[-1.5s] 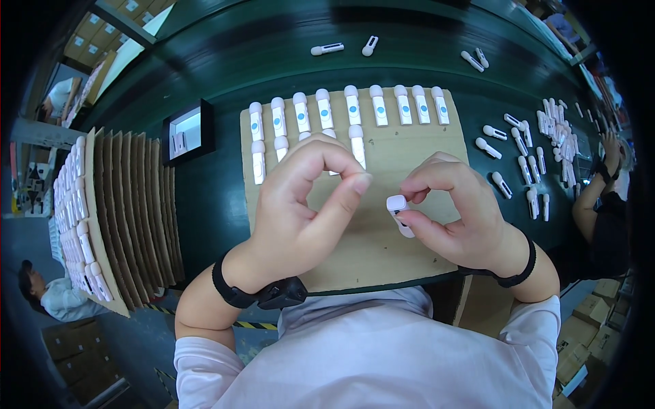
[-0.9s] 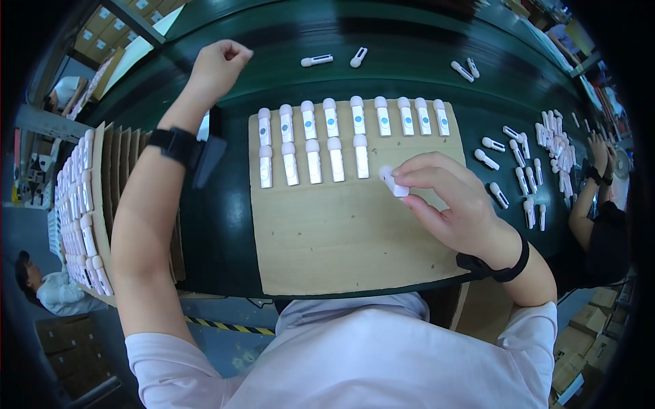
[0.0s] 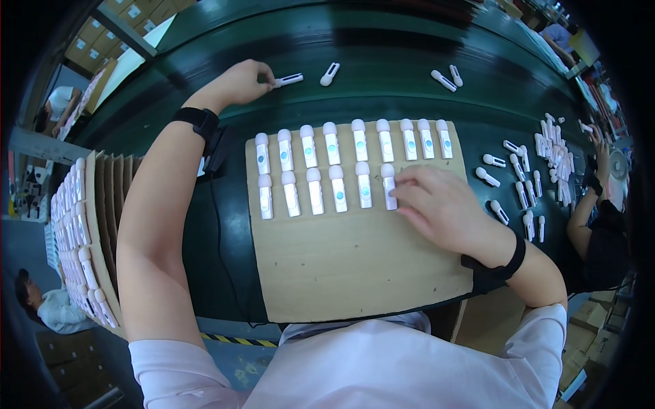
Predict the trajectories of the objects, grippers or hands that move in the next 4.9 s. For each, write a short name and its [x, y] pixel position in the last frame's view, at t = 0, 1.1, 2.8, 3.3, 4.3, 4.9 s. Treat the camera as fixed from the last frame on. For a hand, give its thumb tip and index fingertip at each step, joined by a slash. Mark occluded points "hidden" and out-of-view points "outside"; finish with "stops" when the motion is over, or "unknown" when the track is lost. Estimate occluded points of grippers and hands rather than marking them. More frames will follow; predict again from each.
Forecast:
pale pink mini wand massager: [288, 80] [318, 57] [425, 364] [383, 369] [310, 327] [297, 321]
pale pink mini wand massager: [330, 74] [313, 68] [460, 344] [453, 303] [371, 327] [358, 318]
pale pink mini wand massager: [443, 81] [477, 98] hidden hidden hidden hidden
pale pink mini wand massager: [455, 76] [484, 94] hidden hidden hidden hidden
left hand: [268, 86]/[267, 82] [288, 87]/[271, 87] [366, 333]/[370, 319] [316, 310]/[319, 296] [352, 325]/[350, 311] [344, 327]/[335, 305]
right hand: [407, 207]/[403, 194] [459, 117]/[465, 113] [435, 324]/[440, 311] [437, 294]/[435, 281] [367, 319]/[366, 301] [355, 315]/[351, 304]

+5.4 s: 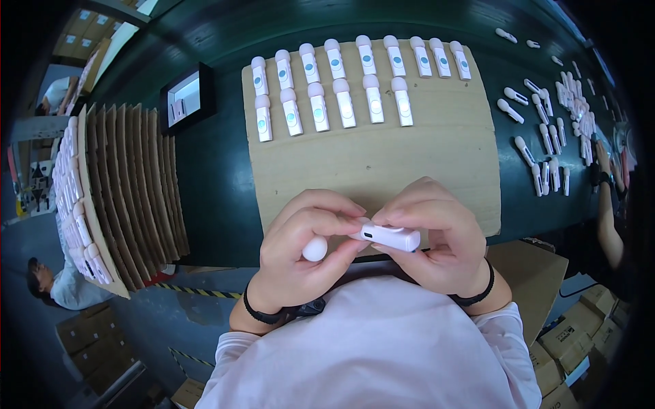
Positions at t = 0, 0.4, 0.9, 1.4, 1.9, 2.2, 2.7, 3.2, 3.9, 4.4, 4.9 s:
pale pink mini wand massager: [315, 248] [270, 235] [263, 231] [307, 235] [352, 236] [365, 234] [358, 237] [355, 238] [362, 235] [456, 155] [457, 122]
pale pink mini wand massager: [387, 235] [429, 176] [435, 118] [430, 101] stops
left hand: [363, 243]/[355, 229] [305, 251]/[294, 220] [277, 242]/[267, 215] [307, 250]/[295, 222] [340, 252]/[328, 226] [350, 249]/[338, 223] [347, 247]/[345, 220] [344, 247]/[346, 222] [356, 240]/[354, 219] [284, 228]/[277, 212] [229, 201]/[227, 193]
right hand: [382, 241]/[383, 218] [444, 183]/[432, 158] [450, 145]/[444, 134] [446, 171]/[440, 138] [371, 250]/[366, 218] [375, 246]/[374, 220] [372, 242]/[369, 220] [371, 242]/[365, 222] [369, 242]/[365, 226] [457, 169]/[459, 148] [464, 151]/[464, 141]

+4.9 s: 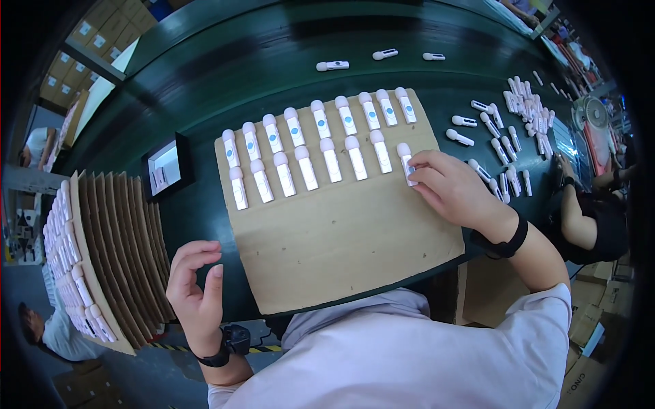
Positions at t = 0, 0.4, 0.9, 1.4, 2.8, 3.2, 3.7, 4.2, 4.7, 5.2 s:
pale pink mini wand massager: [407, 165] [400, 146] stops
pale pink mini wand massager: [333, 65] [333, 65] [333, 65] [333, 65] [268, 51] [273, 177] [273, 278] [285, 283] [288, 283] [290, 280]
pale pink mini wand massager: [385, 54] [385, 54] [385, 54] [385, 54] [283, 48] [463, 173] [361, 249] [356, 257] [361, 259] [362, 260]
pale pink mini wand massager: [434, 56] [434, 56] [418, 56] [433, 86] hidden hidden [436, 112] stops
left hand: [218, 264]/[215, 257] [223, 239]/[216, 230] [257, 137]/[253, 140] [241, 120]/[234, 128] [269, 68]/[265, 61] [273, 199]/[272, 170] [288, 288]/[276, 269] [295, 291]/[286, 273] [296, 291]/[288, 274] [300, 288]/[293, 269]
right hand: [419, 188]/[417, 179] [420, 162]/[416, 150] [422, 65]/[419, 55] [436, 93]/[437, 88] [347, 44]/[338, 38] [472, 164]/[463, 146] [362, 261]/[358, 241] [345, 270]/[340, 252] [346, 270]/[341, 251] [350, 273]/[345, 256]

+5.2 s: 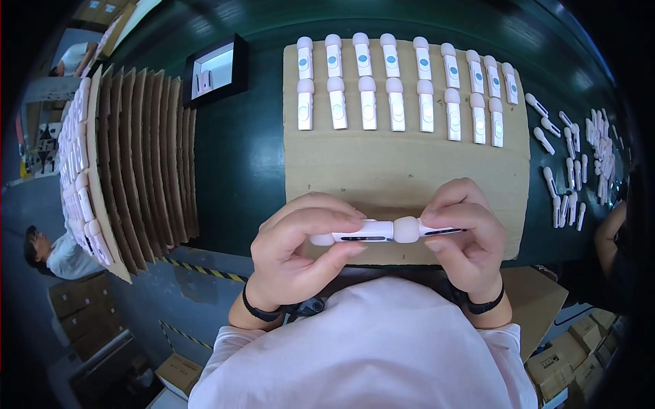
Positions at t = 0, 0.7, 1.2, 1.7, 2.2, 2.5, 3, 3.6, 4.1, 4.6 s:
pale pink mini wand massager: [353, 233] [381, 227] [395, 229] [399, 232] [401, 250] [336, 213] [309, 176] [307, 156] stops
pale pink mini wand massager: [429, 230] [407, 240] [413, 233] [418, 235] [417, 251] [439, 244] [456, 236] [484, 223] [536, 148] [519, 135]
left hand: [354, 244]/[357, 219] [378, 239]/[384, 197] [388, 237]/[396, 200] [393, 239]/[402, 212] [394, 242]/[403, 227] [335, 219]/[334, 200] [307, 201]/[308, 196] [307, 191]/[308, 174] [287, 182]/[279, 154] [289, 183]/[273, 150]
right hand: [417, 242]/[423, 222] [405, 245]/[409, 208] [407, 243]/[414, 208] [405, 245]/[418, 222] [409, 247]/[416, 235] [435, 252]/[442, 234] [458, 243]/[469, 225] [488, 234]/[503, 217] [534, 174]/[541, 164] [514, 165]/[519, 156]

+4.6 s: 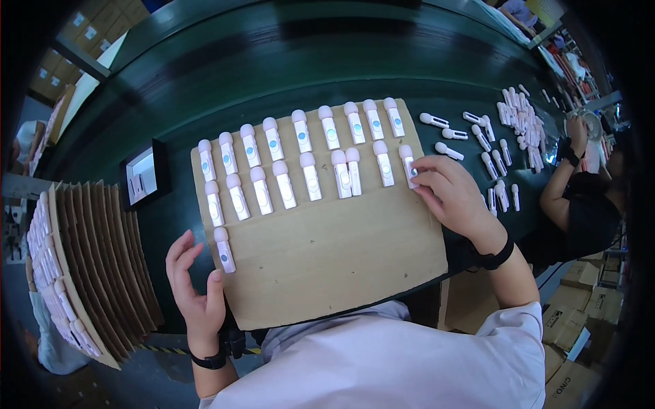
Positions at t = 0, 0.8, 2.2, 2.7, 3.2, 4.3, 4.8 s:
pale pink mini wand massager: [434, 121] [434, 121] [434, 121] [434, 121] [434, 121] [445, 98] [330, 307]
left hand: [219, 270]/[200, 246] [337, 248]/[345, 198] [343, 185]/[345, 171] [342, 193]/[344, 174] [341, 187]/[345, 165] [350, 343]/[357, 317] [309, 331]/[297, 303]
right hand: [419, 190]/[419, 182] [381, 191]/[355, 174] [373, 183]/[366, 168] [376, 194]/[367, 175] [375, 186]/[366, 166] [441, 107]/[437, 97] [334, 316]/[326, 295]

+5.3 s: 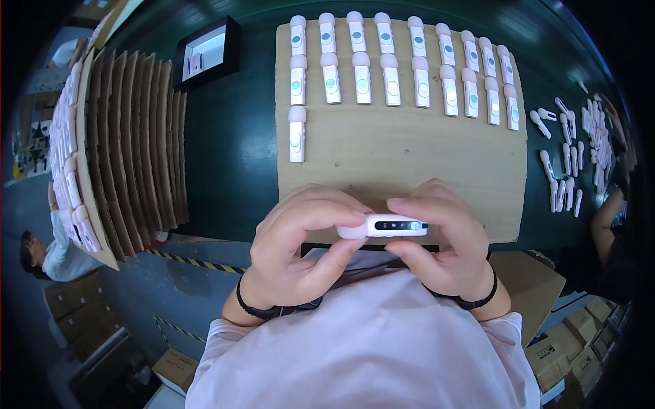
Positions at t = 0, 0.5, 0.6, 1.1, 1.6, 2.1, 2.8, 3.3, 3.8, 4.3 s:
pale pink mini wand massager: [383, 226] [391, 226] [391, 225] [390, 223] [375, 213] [337, 137] [338, 130] stops
pale pink mini wand massager: hidden hidden hidden [572, 66] [572, 66] [572, 66] [572, 66] [572, 66] [545, 51] [593, 101]
left hand: [363, 244]/[361, 209] [369, 235]/[375, 209] [370, 235]/[375, 209] [371, 234]/[375, 206] [354, 217]/[364, 193] [323, 161]/[329, 142] [324, 166]/[330, 143] [289, 176]/[288, 152] [269, 180]/[260, 161] [322, 189]/[309, 167]
right hand: [391, 240]/[392, 214] [397, 235]/[398, 207] [398, 235]/[400, 207] [403, 236]/[404, 211] [406, 236]/[412, 212] [435, 228]/[443, 207] [480, 206]/[487, 193] [559, 102]/[561, 95] [537, 55]/[537, 47] [534, 103]/[542, 90]

